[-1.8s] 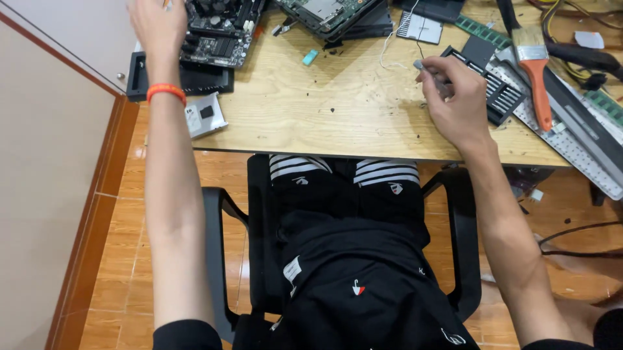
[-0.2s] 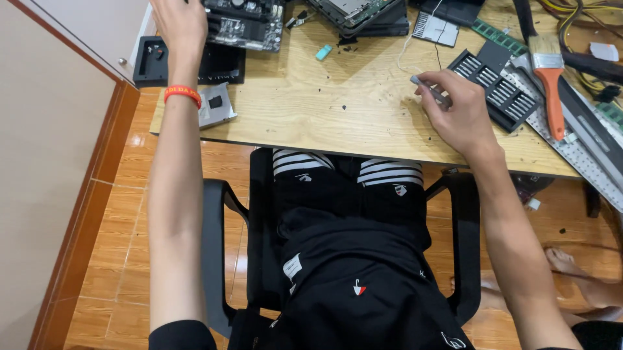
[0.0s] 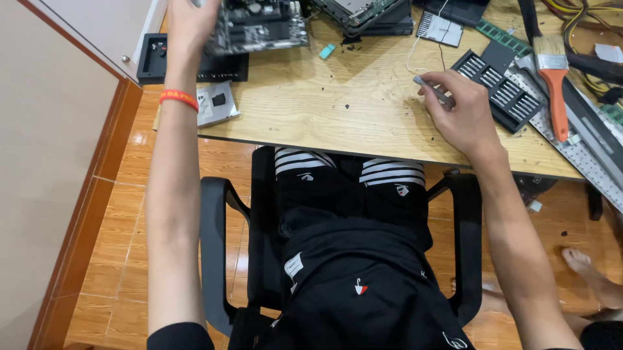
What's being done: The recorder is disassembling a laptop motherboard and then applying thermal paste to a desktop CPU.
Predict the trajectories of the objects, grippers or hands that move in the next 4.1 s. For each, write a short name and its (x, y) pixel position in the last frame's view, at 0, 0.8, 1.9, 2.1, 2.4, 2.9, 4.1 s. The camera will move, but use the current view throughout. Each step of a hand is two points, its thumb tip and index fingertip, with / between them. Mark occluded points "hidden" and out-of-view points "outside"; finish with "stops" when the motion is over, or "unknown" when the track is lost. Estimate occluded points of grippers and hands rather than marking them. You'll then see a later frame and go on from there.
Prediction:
black desktop motherboard with CPU cooler: (255, 19) (238, 41) (349, 111) (350, 113) (349, 113) (348, 114) (341, 119)
silver precision screwdriver: (435, 91) (428, 95) (441, 89) (439, 94) (428, 102) hidden hidden
left hand: outside (202, 13)/(180, 5) (327, 89)/(322, 63) (323, 85)/(316, 64) (324, 91)/(324, 75) (329, 86)/(326, 77) (312, 85)/(309, 57)
right hand: (423, 88)/(420, 77) (416, 91)/(415, 80) (432, 83)/(433, 77) (428, 87)/(430, 80) (413, 93)/(419, 83) (396, 98)/(408, 90) (342, 84)/(348, 65)

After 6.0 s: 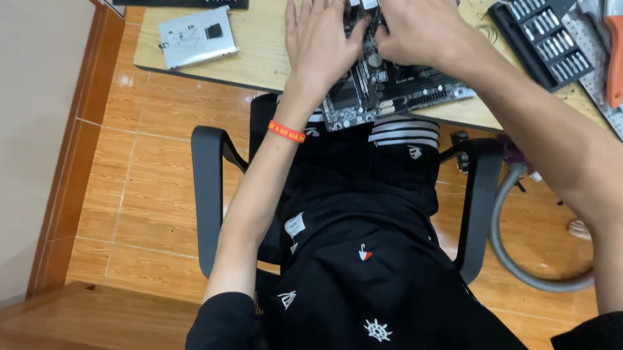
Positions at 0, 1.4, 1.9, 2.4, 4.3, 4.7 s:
black desktop motherboard with CPU cooler: (389, 70) (395, 52) (391, 54) (391, 50) (397, 50) (396, 57)
left hand: (366, 22)/outside (366, 8)/outside unknown
right hand: (387, 29)/(392, 12) (388, 4)/(385, 5) (383, 5)/(389, 1) (380, 2)/outside (524, 29)/(523, 12) (444, 107)/(455, 52)

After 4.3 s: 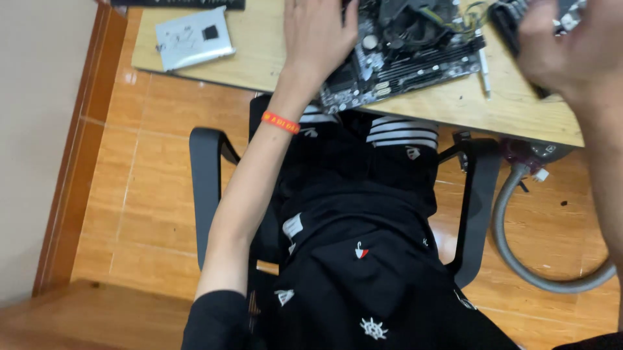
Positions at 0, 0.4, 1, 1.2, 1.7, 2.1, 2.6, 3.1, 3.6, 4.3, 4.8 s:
black desktop motherboard with CPU cooler: (394, 47) (393, 54) (375, 55) (371, 59) (325, 50) (345, 60) (348, 54) (350, 51) (348, 49) (347, 37) (353, 42)
silver precision screwdriver: (484, 70) (484, 70) (484, 70) (484, 70) (484, 70) (475, 60) (471, 61) (471, 61) (471, 61) (471, 61) (479, 66)
left hand: (355, 5)/outside (374, 14)/outside (320, 104)/(356, 75) (319, 100)/(347, 77) (253, 9)/(253, 54) (272, 8)/(290, 26) (268, 6)/(284, 22) (269, 3)/(284, 20) outside/(286, 15) outside/(286, 7) outside/(287, 12)
right hand: (523, 24)/(522, 7) (440, 105)/(451, 49) (453, 107)/(460, 71) (506, 81)/(500, 60) (480, 76)/(485, 63) (476, 71)/(481, 65) (383, 183)/(374, 168) (377, 209)/(368, 181) (382, 202)/(376, 186) (417, 162)/(406, 155) (472, 66)/(487, 58)

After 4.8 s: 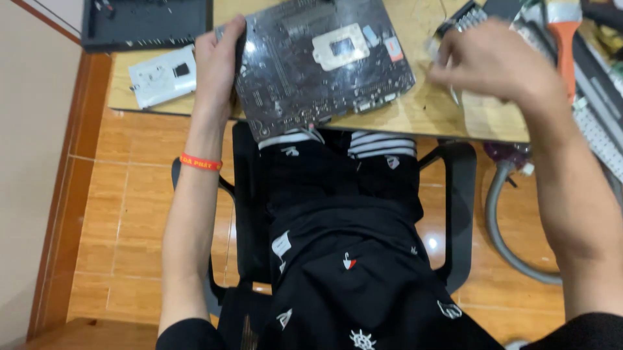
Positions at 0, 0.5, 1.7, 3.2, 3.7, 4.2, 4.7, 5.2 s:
black desktop motherboard with CPU cooler: (321, 62) (308, 66) (312, 72) (312, 67) (314, 59) (316, 66) (322, 72) (316, 64)
silver precision screwdriver: (445, 74) (349, 45) (364, 48) (335, 38) hidden hidden hidden hidden
left hand: (237, 19)/(254, 40) (232, 21)/(247, 47) (235, 24)/(239, 54) (239, 24)/(243, 51) (241, 20)/(253, 51) (242, 21)/(258, 47) stops
right hand: (438, 75)/(452, 65) (354, 43)/(351, 31) (355, 48)/(347, 52) (336, 9)/(365, 59) (313, 7)/(342, 56) (306, 0)/(338, 52) (315, 3)/(341, 61) (321, 11)/(349, 57)

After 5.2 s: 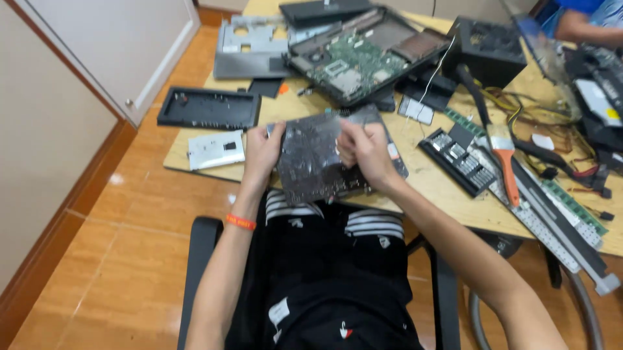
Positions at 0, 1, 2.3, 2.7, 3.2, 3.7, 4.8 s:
black desktop motherboard with CPU cooler: (329, 156) (331, 158) (337, 154) (329, 152) (334, 142) (333, 142) (334, 158)
silver precision screwdriver: hidden hidden hidden (388, 154) (388, 144) (389, 143) (405, 167)
left hand: (283, 121)/(289, 137) (286, 121)/(294, 136) (278, 123)/(291, 131) (307, 154)/(302, 138) (311, 155)/(302, 139) (311, 154)/(302, 138) (305, 158)/(300, 151)
right hand: (346, 121)/(360, 150) (344, 120)/(363, 151) (388, 133)/(400, 141) (362, 163)/(378, 144) (351, 174)/(385, 122) (349, 174)/(385, 123) (402, 170)/(384, 156)

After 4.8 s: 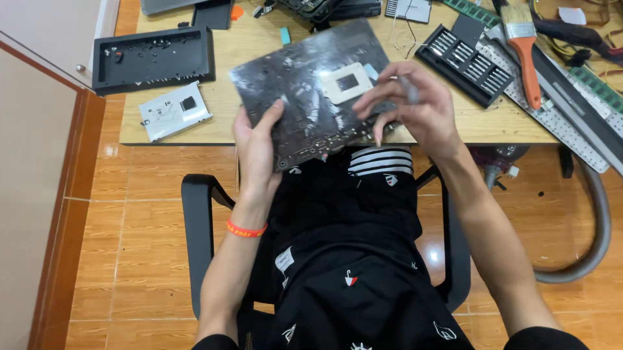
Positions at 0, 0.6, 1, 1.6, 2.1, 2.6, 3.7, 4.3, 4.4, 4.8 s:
black desktop motherboard with CPU cooler: (316, 92) (323, 95) (321, 95) (332, 89) (336, 80) (356, 92) (357, 98) (351, 94) stops
silver precision screwdriver: (406, 90) (381, 109) (383, 105) (390, 99) (399, 87) (425, 107) (422, 110) (414, 103) stops
left hand: (279, 102)/(272, 92) (284, 102)/(282, 90) (284, 100)/(283, 90) (291, 90)/(289, 77) (295, 81)/(293, 69) (310, 92)/(313, 87) (306, 92)/(306, 82) (302, 96)/(302, 88) stops
right hand: (402, 96)/(376, 81) (360, 115)/(355, 116) (366, 112)/(358, 113) (370, 106)/(364, 107) (376, 95)/(369, 94) (398, 118)/(389, 119) (398, 111)/(393, 111) (393, 113)/(386, 113) stops

